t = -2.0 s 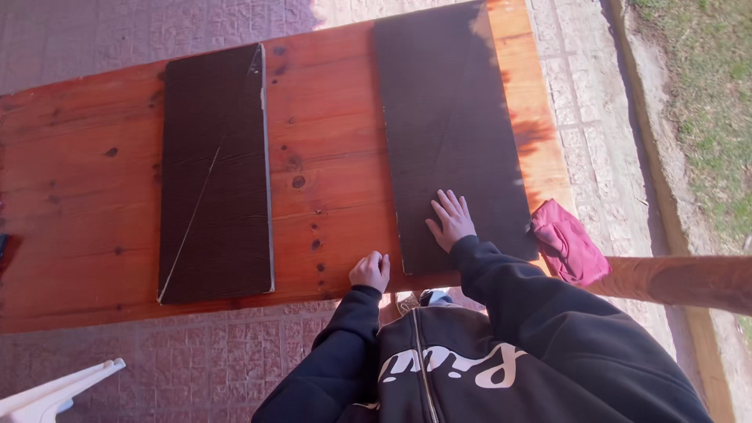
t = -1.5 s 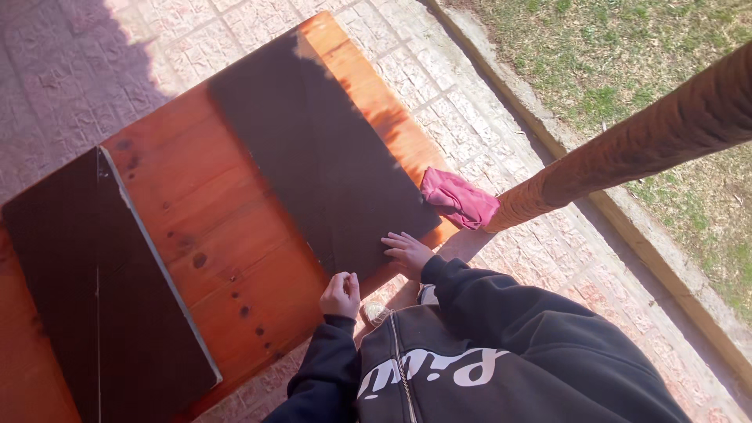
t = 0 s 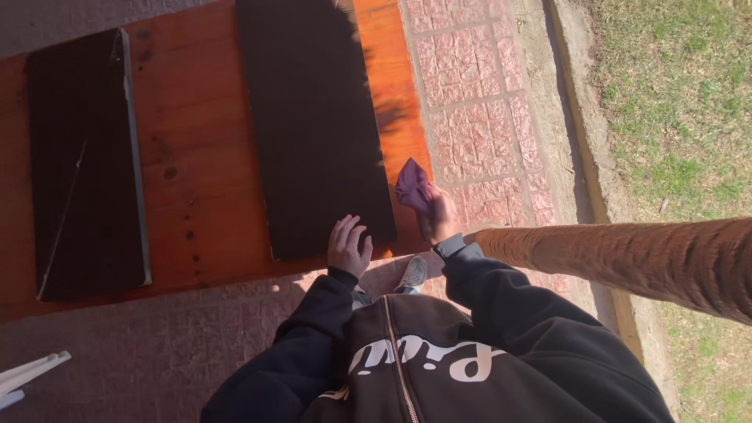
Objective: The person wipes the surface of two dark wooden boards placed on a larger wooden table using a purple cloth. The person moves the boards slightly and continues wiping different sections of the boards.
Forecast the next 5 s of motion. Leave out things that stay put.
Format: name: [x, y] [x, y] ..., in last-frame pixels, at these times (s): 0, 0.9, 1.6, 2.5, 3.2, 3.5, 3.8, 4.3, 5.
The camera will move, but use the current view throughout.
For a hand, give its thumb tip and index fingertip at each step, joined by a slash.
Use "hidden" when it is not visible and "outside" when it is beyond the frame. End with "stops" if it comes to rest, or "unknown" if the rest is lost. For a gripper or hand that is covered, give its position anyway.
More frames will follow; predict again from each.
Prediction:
purple cloth: [414, 190] [277, 250] [290, 247] [293, 223] [293, 218] [282, 215] [293, 220] [285, 218] [279, 214]
left hand: [369, 236]/[366, 228] [273, 290]/[264, 281] [279, 277]/[266, 260] [278, 259]/[256, 229] stops
right hand: [418, 206]/[427, 184] [296, 264]/[279, 246] [281, 272]/[270, 258] [287, 245]/[273, 231] [283, 238]/[271, 223] [273, 235]/[260, 220] [286, 242]/[271, 226] [277, 239]/[261, 224] [269, 235]/[256, 218]

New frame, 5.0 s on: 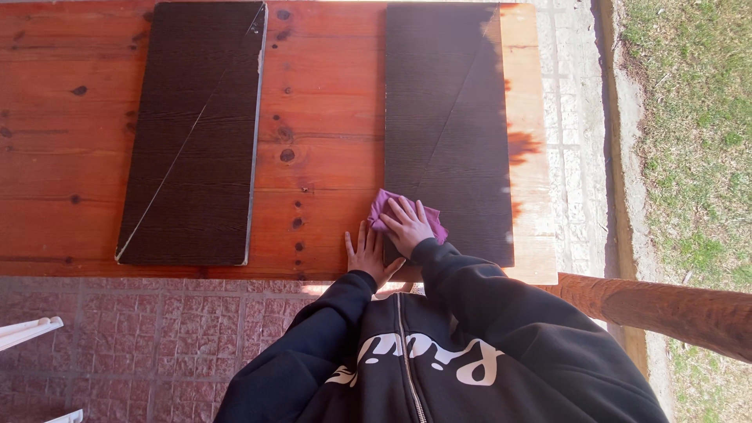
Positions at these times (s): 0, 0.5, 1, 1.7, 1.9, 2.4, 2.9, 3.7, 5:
purple cloth: [407, 216] [419, 203] [415, 214] [413, 206] [423, 205] [415, 192] [418, 174] [418, 173] [422, 161]
left hand: [405, 260]/[382, 228] [404, 259]/[382, 225] [404, 259]/[382, 226] [399, 260]/[381, 226] [394, 259]/[383, 226] [412, 248]/[406, 219] [417, 248]/[409, 220] [414, 223]/[403, 194] [412, 221]/[403, 193]
right hand: [387, 234]/[379, 215] [400, 220]/[395, 200] [396, 235]/[389, 214] [392, 223]/[384, 204] [402, 219]/[397, 200] [396, 209]/[390, 190] [401, 191]/[395, 172] [400, 188]/[394, 168] [402, 174]/[398, 155]

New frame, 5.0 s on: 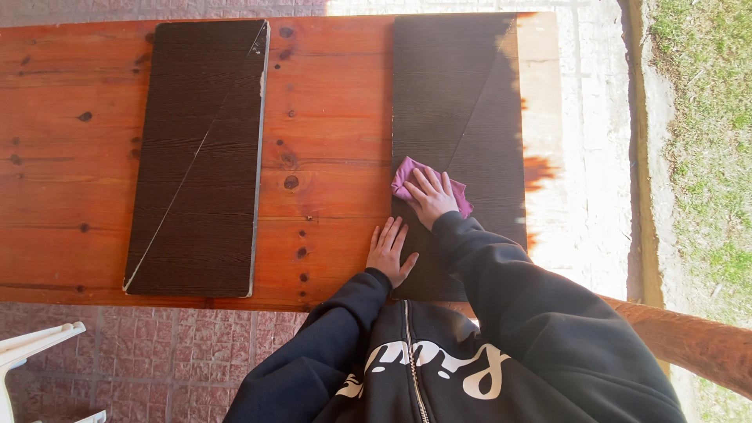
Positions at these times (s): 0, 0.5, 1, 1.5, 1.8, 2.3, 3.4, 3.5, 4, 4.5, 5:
purple cloth: [429, 188] [438, 192] [422, 197] [430, 175] [430, 188] [423, 173] [440, 174] [442, 171] [445, 172] [451, 165] [447, 154]
left hand: [418, 254]/[408, 225] [418, 255]/[408, 225] [418, 255]/[408, 225] [419, 255]/[409, 225] [418, 238]/[410, 209] [421, 233]/[410, 208] [419, 232]/[410, 206] [420, 232]/[411, 207] [419, 232]/[410, 207] [420, 227]/[411, 199] [424, 214]/[411, 187]
right hand: [408, 202]/[404, 182] [418, 211]/[410, 193] [405, 215]/[395, 199] [409, 192]/[406, 172] [410, 206]/[402, 188] [402, 190]/[396, 170] [417, 190]/[414, 171] [419, 186]/[416, 167] [422, 187]/[420, 168] [425, 176]/[426, 157] [423, 169]/[422, 149]

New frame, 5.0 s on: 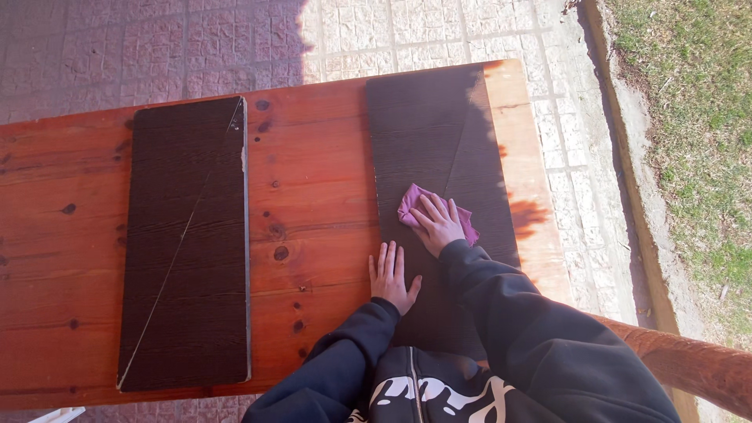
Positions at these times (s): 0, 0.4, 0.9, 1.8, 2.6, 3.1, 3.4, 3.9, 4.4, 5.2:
purple cloth: [435, 213] [424, 222] [415, 224] [424, 212] [442, 208] [447, 195] [454, 201] [454, 205] [441, 200] [449, 186]
left hand: [419, 277]/[403, 250] [420, 277]/[404, 249] [420, 278]/[404, 250] [419, 278]/[403, 249] [419, 277]/[403, 248] [417, 276]/[402, 248] [418, 265]/[402, 239] [422, 247]/[399, 221] stops
right hand: [412, 229]/[410, 210] [405, 243]/[397, 225] [398, 244]/[389, 229] [413, 229]/[400, 217] [421, 219]/[420, 203] [427, 209]/[424, 193] [434, 218]/[430, 202] [433, 220]/[428, 204] [420, 214]/[415, 200] [429, 199]/[425, 183]

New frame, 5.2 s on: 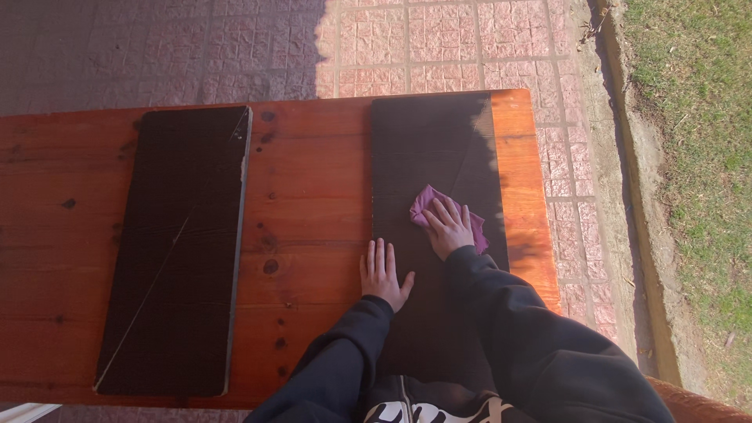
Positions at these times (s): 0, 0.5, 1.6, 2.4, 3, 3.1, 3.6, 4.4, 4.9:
purple cloth: [447, 216] [425, 231] [428, 216] [412, 211] [412, 206] [407, 203] [411, 224] [410, 212] [408, 215]
right hand: [425, 227]/[423, 211] [405, 246]/[400, 229] [407, 232]/[401, 215] [393, 229]/[386, 213] [394, 223]/[387, 207] [388, 223]/[380, 205] [397, 243]/[386, 231] [392, 230]/[385, 216] [391, 235]/[383, 219]

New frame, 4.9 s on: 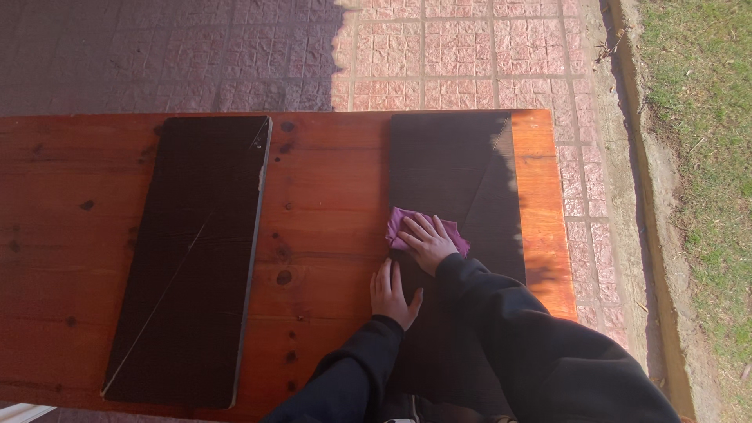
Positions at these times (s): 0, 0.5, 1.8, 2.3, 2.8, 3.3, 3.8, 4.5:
purple cloth: [424, 231] [431, 225] [463, 211] [453, 196] [449, 188] [436, 208] [412, 198] [424, 196]
left hand: [421, 290]/[398, 263] [424, 284]/[400, 258] [432, 272]/[416, 244] stops
right hand: [406, 251]/[398, 234] [411, 240]/[404, 225] [441, 225]/[436, 207] [429, 209]/[426, 193] [427, 202]/[423, 184] [418, 226]/[411, 211] [392, 213]/[386, 198] [405, 214]/[400, 196]

